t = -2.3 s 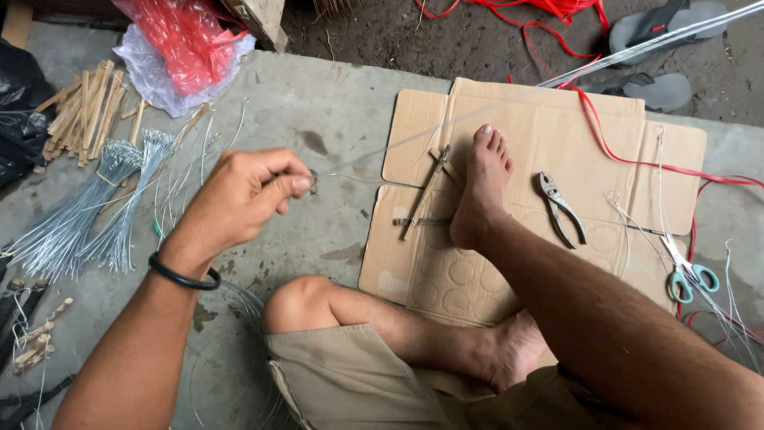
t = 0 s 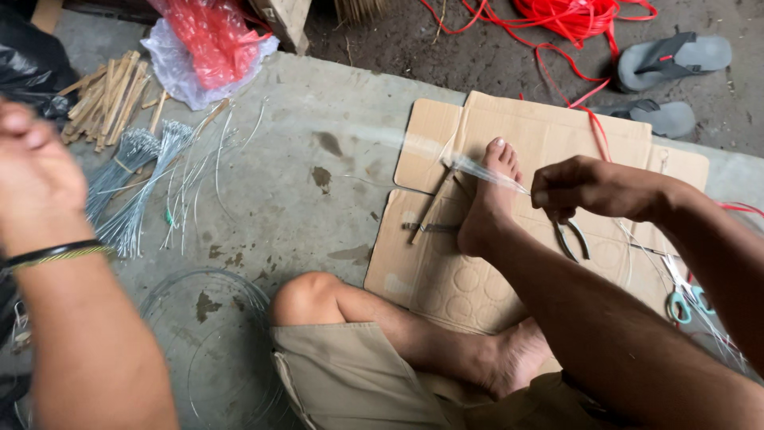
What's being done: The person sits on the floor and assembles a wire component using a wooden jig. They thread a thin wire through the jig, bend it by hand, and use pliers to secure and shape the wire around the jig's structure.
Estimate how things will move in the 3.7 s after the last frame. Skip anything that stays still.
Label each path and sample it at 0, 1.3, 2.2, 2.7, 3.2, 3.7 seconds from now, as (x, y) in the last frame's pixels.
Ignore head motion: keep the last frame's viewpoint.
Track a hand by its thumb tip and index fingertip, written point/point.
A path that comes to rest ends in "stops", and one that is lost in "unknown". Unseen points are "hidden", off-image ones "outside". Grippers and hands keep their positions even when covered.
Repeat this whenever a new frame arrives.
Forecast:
long thin silver wire: (460, 164) (601, 204) (583, 241) (585, 249) (589, 251) (593, 253)
left hand: outside/(0, 98) (515, 86)/(500, 107) (502, 170)/(495, 157) (501, 144)/(492, 138) (513, 148)/(498, 147) (519, 151)/(519, 141)
right hand: (540, 208)/(535, 201) (554, 123)/(541, 123) (538, 168)/(517, 181) (536, 144)/(520, 151) (531, 151)/(517, 160) (509, 160)/(514, 178)

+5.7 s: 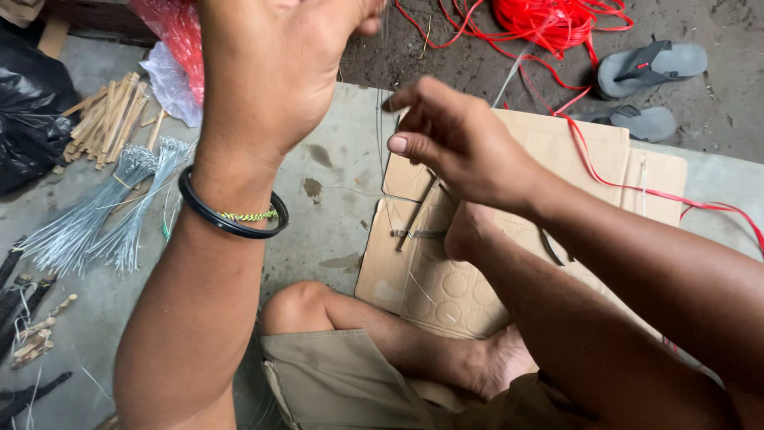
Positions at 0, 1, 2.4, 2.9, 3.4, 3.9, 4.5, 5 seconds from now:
long thin silver wire: (382, 84) (411, 86) (392, 43) (412, 49) (388, 88) (358, 140) (386, 292) (341, 260)
left hand: outside/(371, 12) (369, 68)/(399, 44) (387, 28)/(381, 33) (379, 19)/outside (254, 39)/(240, 14) (441, 109)/(430, 80) (435, 153)/(419, 119) (164, 232)/(119, 244)
right hand: (392, 143)/(392, 122) (466, 98)/(462, 117) (428, 102)/(428, 73) (398, 107)/(413, 101) (459, 141)/(444, 152) (493, 202)/(479, 199) (528, 278)/(514, 282) (414, 237)/(412, 234)

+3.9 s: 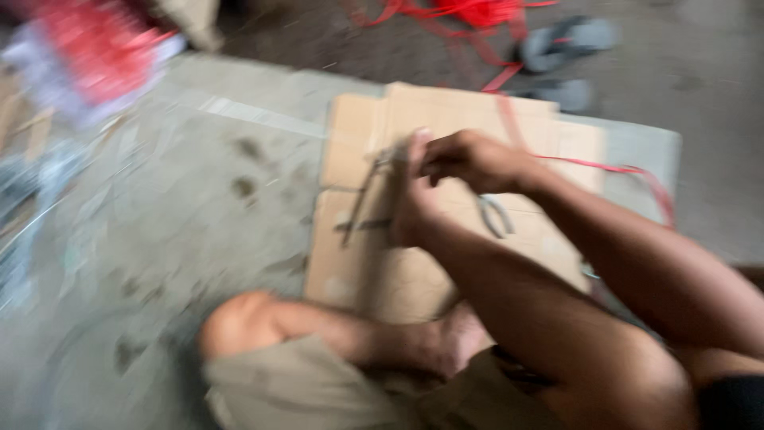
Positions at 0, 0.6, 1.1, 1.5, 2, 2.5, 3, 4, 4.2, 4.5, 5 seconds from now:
long thin silver wire: (281, 121) (340, 289) (282, 254) (298, 205) (250, 204) (233, 216) (276, 239) (275, 199) (260, 253) (266, 203) (265, 203)
left hand: (375, 80)/(358, 45) (372, 129)/(348, 91) (37, 262)/outside (337, 222)/(328, 207) (351, 231)/(352, 227) (349, 231)/(347, 227) (339, 230)/(335, 221) (334, 214)/(335, 213) stops
right hand: (436, 175)/(422, 173) (480, 250)/(467, 255) (358, 217)/(355, 215) (356, 221)/(362, 214) (354, 214)/(358, 213) (349, 223)/(352, 221) (348, 231)/(347, 229) (360, 236)/(360, 236) (359, 246)/(360, 245) stops

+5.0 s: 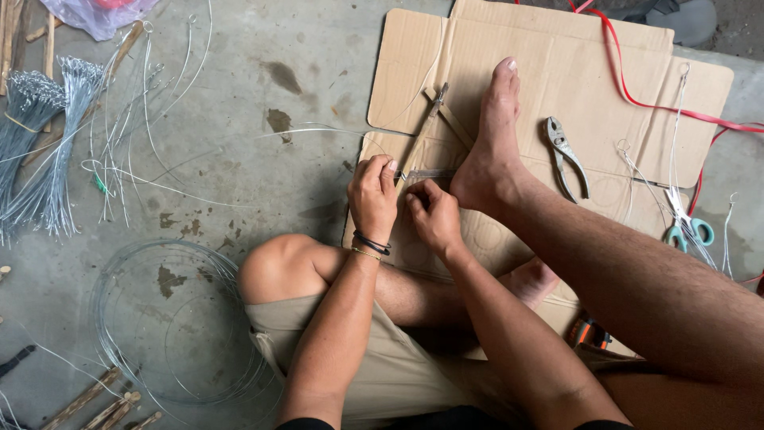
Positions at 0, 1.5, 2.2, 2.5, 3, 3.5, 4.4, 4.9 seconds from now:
long thin silver wire: (304, 131) (298, 135) (300, 135) (299, 136) (298, 137) (297, 141) (305, 157) (310, 167)
right hand: (410, 196)/(411, 193) (403, 184)/(407, 195) (406, 181)/(407, 192) (407, 183)/(406, 193) (413, 181)/(417, 171) (412, 176)/(417, 176) stops

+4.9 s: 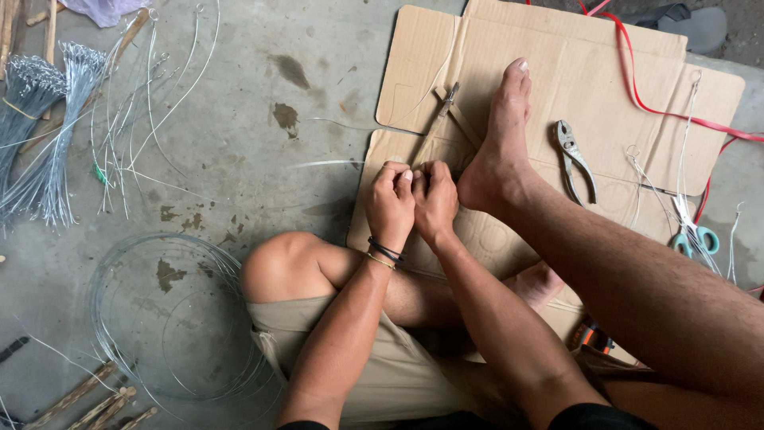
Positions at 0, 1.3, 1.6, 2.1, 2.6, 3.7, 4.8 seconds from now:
long thin silver wire: (316, 164) (319, 156) (316, 121) (324, 130) (322, 134) (323, 167) (323, 146)
right hand: (417, 172)/(423, 173) (397, 172)/(397, 166) (408, 166)/(413, 168) (420, 143)/(429, 147) (421, 139)/(423, 143) (403, 165)/(405, 161) (414, 152)/(420, 152)

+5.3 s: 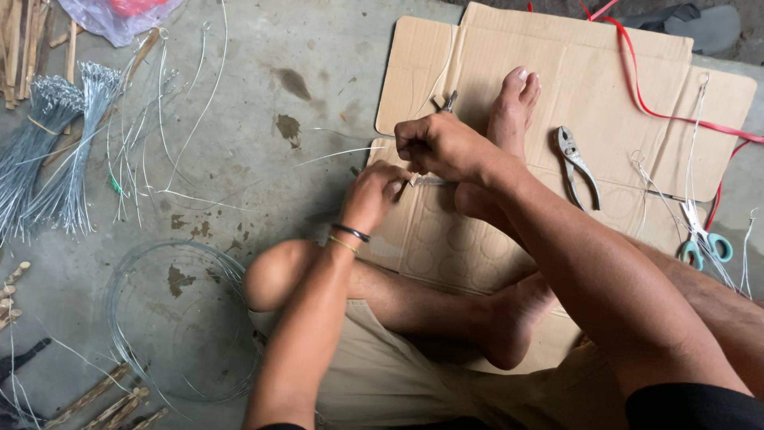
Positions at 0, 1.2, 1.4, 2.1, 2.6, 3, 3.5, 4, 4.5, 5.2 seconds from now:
metal slip-joint pliers: (574, 164) (574, 164) (574, 164) (574, 164) (580, 154) (481, 213) (406, 210) (404, 195) stops
left hand: (398, 185)/(406, 176) (415, 179)/(406, 173) (417, 180)/(405, 173) (401, 170)/(403, 169) (386, 153)/(400, 162) (389, 149)/(402, 162) (399, 157)/(409, 169) stops
right hand: (412, 158)/(412, 156) (407, 159)/(408, 159) (405, 167)/(406, 164) (530, 96)/(539, 80) (574, 142)/(590, 135) (495, 192)/(482, 198) (403, 202)/(397, 186) (392, 192)/(388, 183) stops

